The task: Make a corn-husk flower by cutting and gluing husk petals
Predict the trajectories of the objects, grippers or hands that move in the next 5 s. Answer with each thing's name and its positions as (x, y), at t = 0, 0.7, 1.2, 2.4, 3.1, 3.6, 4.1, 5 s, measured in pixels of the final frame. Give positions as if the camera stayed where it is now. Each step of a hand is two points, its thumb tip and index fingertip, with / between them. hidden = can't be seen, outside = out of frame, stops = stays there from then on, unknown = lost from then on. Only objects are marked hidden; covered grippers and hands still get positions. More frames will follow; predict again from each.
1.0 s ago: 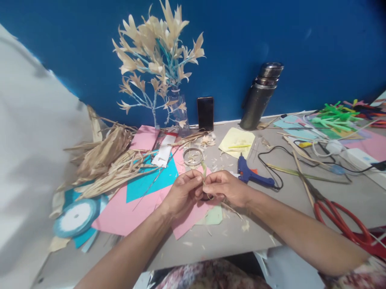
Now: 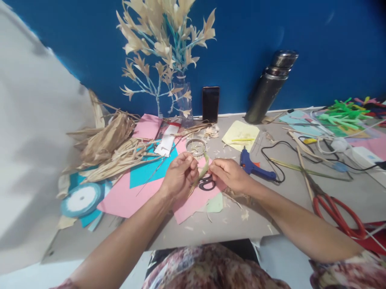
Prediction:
thin green stem wrapped with husk strip: (204, 170) (197, 163) (188, 158) (183, 160) (202, 165) (203, 166) (207, 162) (206, 162)
left hand: (197, 156)/(190, 162) (192, 154)/(187, 160) (177, 146)/(169, 151) (177, 146)/(175, 150) (202, 164)/(199, 168) (192, 160)/(190, 155) (209, 165)/(204, 172) (206, 163)/(202, 172)
right hand: (209, 169)/(211, 178) (219, 183)/(215, 185) (216, 186)/(219, 187) (211, 182)/(217, 182) (215, 176)/(205, 175) (210, 167)/(212, 173) (212, 164)/(211, 163) (211, 168)/(211, 170)

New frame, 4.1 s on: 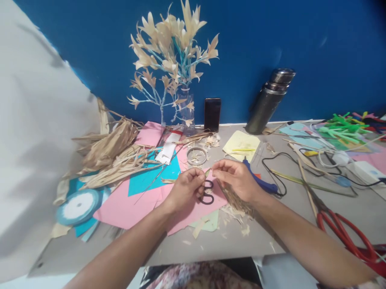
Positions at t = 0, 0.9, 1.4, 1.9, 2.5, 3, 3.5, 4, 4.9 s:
right hand: (212, 175)/(211, 173) (211, 178)/(212, 181) (213, 181)/(211, 182) (209, 178)/(208, 181) (209, 178)/(209, 181) (208, 181)/(208, 185) (208, 179)/(211, 184) (210, 182)/(212, 185) (213, 182)/(212, 184)

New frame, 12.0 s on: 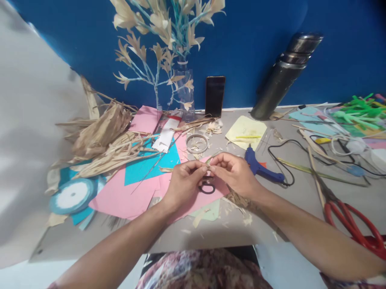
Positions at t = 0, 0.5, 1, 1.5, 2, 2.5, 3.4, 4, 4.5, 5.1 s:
left hand: (211, 167)/(209, 173) (207, 163)/(205, 171) (207, 164)/(203, 170) (198, 156)/(203, 162) (206, 161)/(203, 166) (206, 162)/(203, 171) (213, 166)/(206, 176) (210, 165)/(204, 174) (204, 162)/(200, 171) (205, 162)/(207, 168)
right hand: (210, 169)/(211, 168) (211, 162)/(211, 169) (208, 169)/(211, 174) (208, 172)/(213, 177) (207, 172)/(212, 176) (207, 170)/(212, 176) (209, 169)/(205, 169) (211, 168)/(211, 173) (214, 165)/(211, 167) (214, 166)/(211, 171)

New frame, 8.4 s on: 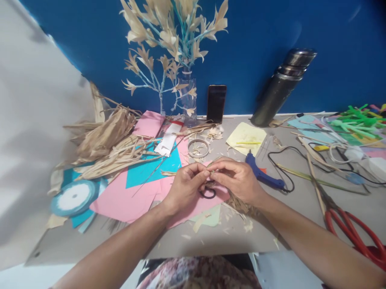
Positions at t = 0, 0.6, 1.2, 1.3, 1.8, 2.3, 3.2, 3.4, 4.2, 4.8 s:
left hand: (214, 171)/(208, 179) (216, 174)/(211, 177) (212, 172)/(206, 176) (210, 171)/(205, 175) (208, 170)/(207, 175) (213, 170)/(214, 163) (209, 167)/(202, 176) (210, 169)/(200, 178) (211, 170)/(204, 179) (210, 169)/(210, 168)
right hand: (212, 174)/(208, 173) (215, 173)/(211, 173) (214, 175)/(210, 170) (213, 175)/(210, 168) (215, 170)/(215, 173) (212, 168)/(214, 172) (205, 174)/(207, 179) (206, 178)/(206, 176) (209, 175)/(210, 183) (209, 171)/(212, 176)

